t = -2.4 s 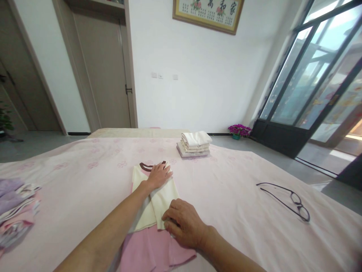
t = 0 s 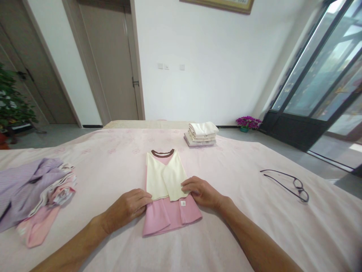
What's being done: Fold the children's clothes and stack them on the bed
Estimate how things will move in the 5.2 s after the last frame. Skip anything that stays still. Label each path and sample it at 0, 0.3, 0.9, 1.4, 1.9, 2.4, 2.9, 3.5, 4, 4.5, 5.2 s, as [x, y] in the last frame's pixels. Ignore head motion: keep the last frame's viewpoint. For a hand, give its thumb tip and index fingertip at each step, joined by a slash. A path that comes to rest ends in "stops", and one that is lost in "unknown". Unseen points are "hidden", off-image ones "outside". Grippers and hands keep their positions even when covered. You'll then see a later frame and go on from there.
pink shirt with cream sleeves: [168, 190] [168, 189] [165, 174] [165, 174] [164, 174] [165, 174] [165, 174] [166, 174] [166, 173] stops
left hand: [147, 205]/[153, 204] [149, 207]/[153, 203] [147, 178]/[147, 184] [147, 183]/[148, 173] [145, 183]/[148, 177] [144, 171]/[144, 172] [147, 173]/[146, 175] [147, 173]/[150, 175] [143, 196]/[150, 175] [144, 184]/[152, 174] [148, 174]/[152, 173]
right hand: [190, 193]/[182, 193] [189, 195]/[180, 192] [186, 172]/[181, 173] [187, 176]/[184, 169] [184, 179]/[180, 172] [188, 169]/[185, 166] [182, 167]/[183, 169] [185, 168]/[183, 167] [189, 183]/[181, 170] [189, 175]/[180, 168] [184, 173]/[177, 167]

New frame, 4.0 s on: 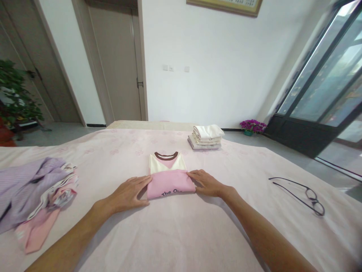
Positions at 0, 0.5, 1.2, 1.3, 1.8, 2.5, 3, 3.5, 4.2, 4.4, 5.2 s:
left hand: [145, 202]/[153, 179] [147, 188]/[155, 178] [151, 178]/[155, 176] [151, 178]/[154, 177] [149, 173]/[147, 183] [152, 171]/[146, 181] [152, 171]/[145, 181] [152, 172]/[145, 181] [150, 170]/[145, 175] [156, 173]/[157, 173] unknown
right hand: [194, 189]/[186, 175] [194, 180]/[184, 173] [188, 177]/[181, 171] [188, 177]/[182, 173] [188, 170]/[190, 180] [186, 170]/[190, 179] [192, 168]/[190, 170] [189, 168]/[188, 168] [194, 165]/[188, 161] [186, 168]/[182, 161] [185, 167]/[182, 163]

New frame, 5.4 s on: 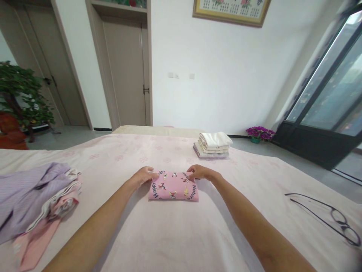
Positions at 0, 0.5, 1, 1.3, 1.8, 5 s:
pink shirt with cream sleeves: [174, 186] [177, 172] [177, 192] [177, 191] [187, 191] [221, 135]
left hand: [160, 177]/[155, 171] [152, 176]/[158, 167] [146, 199]/[154, 196] [162, 208]/[168, 198] [167, 198]/[172, 196] [164, 193]/[169, 196]
right hand: [191, 180]/[189, 179] [201, 176]/[197, 174] [210, 204]/[200, 199] [194, 205]/[187, 202] [189, 204]/[184, 209] [210, 137]/[208, 135]

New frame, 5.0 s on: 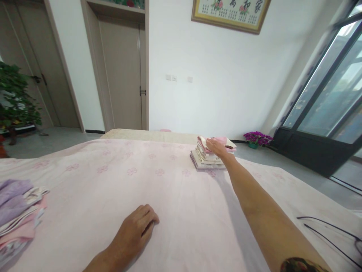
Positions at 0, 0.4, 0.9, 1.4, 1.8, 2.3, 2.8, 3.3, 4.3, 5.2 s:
lilac ribbed pants: [14, 199] [14, 199] [14, 199] outside [29, 169] [130, 213] [133, 212] [173, 208] [180, 210] [180, 205]
left hand: [151, 222]/[157, 227] [149, 222]/[155, 225] [88, 201]/[98, 193] outside outside [121, 224]/[129, 206] [116, 225]/[121, 208] [113, 230]/[120, 220] [123, 246]/[124, 247] [76, 210]/[86, 201]
right hand: [208, 145]/[206, 143] [193, 176]/[190, 169] [180, 219]/[181, 203] [181, 218]/[180, 203] [182, 218]/[180, 203] [203, 202]/[195, 196] [181, 226]/[178, 216] [236, 198]/[234, 191] [235, 202]/[231, 197] [244, 208]/[245, 202]

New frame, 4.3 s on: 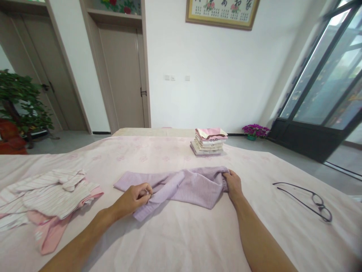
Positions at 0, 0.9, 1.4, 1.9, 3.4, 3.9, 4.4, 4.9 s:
lilac ribbed pants: [184, 186] [184, 183] [185, 183] [187, 171] [192, 178] [192, 181] [193, 185] [193, 188]
left hand: [149, 193]/[149, 196] [112, 180]/[117, 176] unknown
right hand: [224, 173]/[221, 171] [229, 175]/[230, 171] [218, 172]/[217, 169] [223, 161]/[225, 157] [226, 179]/[230, 179] [226, 174]/[225, 175] [235, 182]/[232, 179] [197, 176]/[197, 167]

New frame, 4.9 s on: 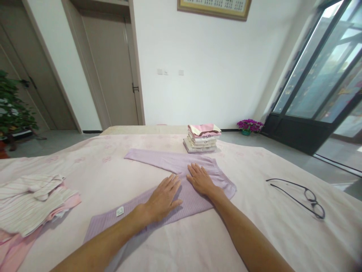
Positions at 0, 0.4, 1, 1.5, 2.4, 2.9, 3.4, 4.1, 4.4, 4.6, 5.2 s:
lilac ribbed pants: [184, 189] [182, 188] [181, 189] [183, 188] [181, 187] [176, 188] [173, 188] [171, 197] [173, 196] [172, 196] [166, 199]
left hand: [181, 203]/[182, 184] [168, 215]/[174, 194] [117, 218]/[125, 197] [120, 223]/[128, 202] [147, 224]/[157, 202] [146, 225]/[157, 200] [146, 221]/[155, 197] [140, 183]/[153, 177] [146, 181]/[153, 183] [135, 187]/[139, 189] [105, 223]/[109, 226]
right hand: [188, 175]/[189, 166] [196, 174]/[197, 166] [200, 172]/[201, 165] [210, 170]/[213, 163] [198, 168]/[199, 165] [179, 154]/[176, 152] [175, 160]/[173, 161] [202, 191]/[189, 185] [213, 181]/[206, 176] [214, 180]/[208, 174] [224, 177]/[219, 173]

